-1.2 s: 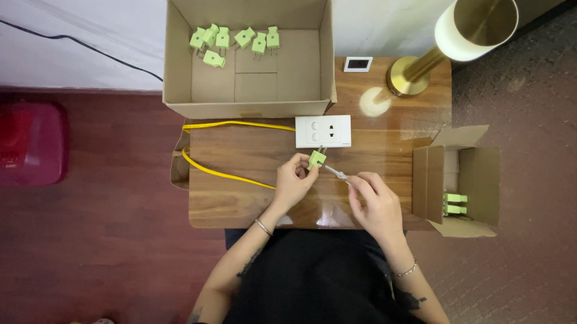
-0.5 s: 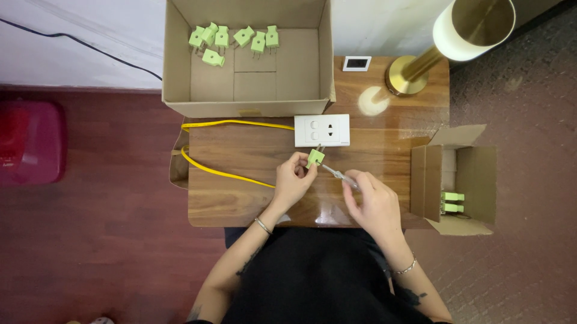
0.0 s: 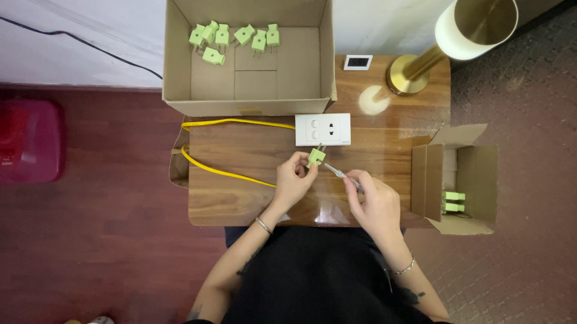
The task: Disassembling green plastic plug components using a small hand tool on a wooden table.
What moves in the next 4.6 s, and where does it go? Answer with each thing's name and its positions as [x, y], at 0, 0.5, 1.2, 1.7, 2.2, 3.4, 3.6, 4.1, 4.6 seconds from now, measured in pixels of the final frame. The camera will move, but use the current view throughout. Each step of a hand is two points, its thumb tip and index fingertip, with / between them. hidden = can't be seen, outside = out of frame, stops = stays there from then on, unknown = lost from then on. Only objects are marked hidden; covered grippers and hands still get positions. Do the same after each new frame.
right hand: [346, 181]/[347, 178] [346, 183]/[348, 179] [344, 187]/[351, 176] [352, 178]/[350, 170] [351, 181]/[356, 168] [351, 180]/[351, 165] [351, 179]/[350, 168] [354, 179]/[351, 164] [350, 178]/[347, 169]

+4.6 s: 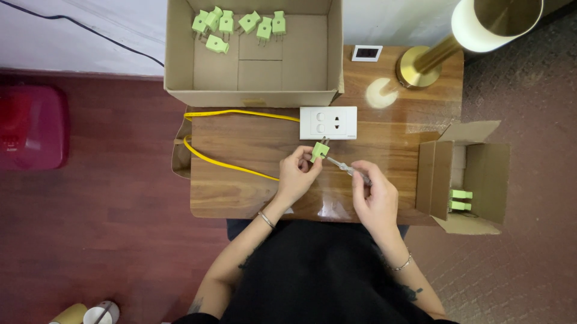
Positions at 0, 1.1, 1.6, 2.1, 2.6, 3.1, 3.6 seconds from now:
right hand: [356, 174]/[352, 165] [351, 172]/[358, 176] stops

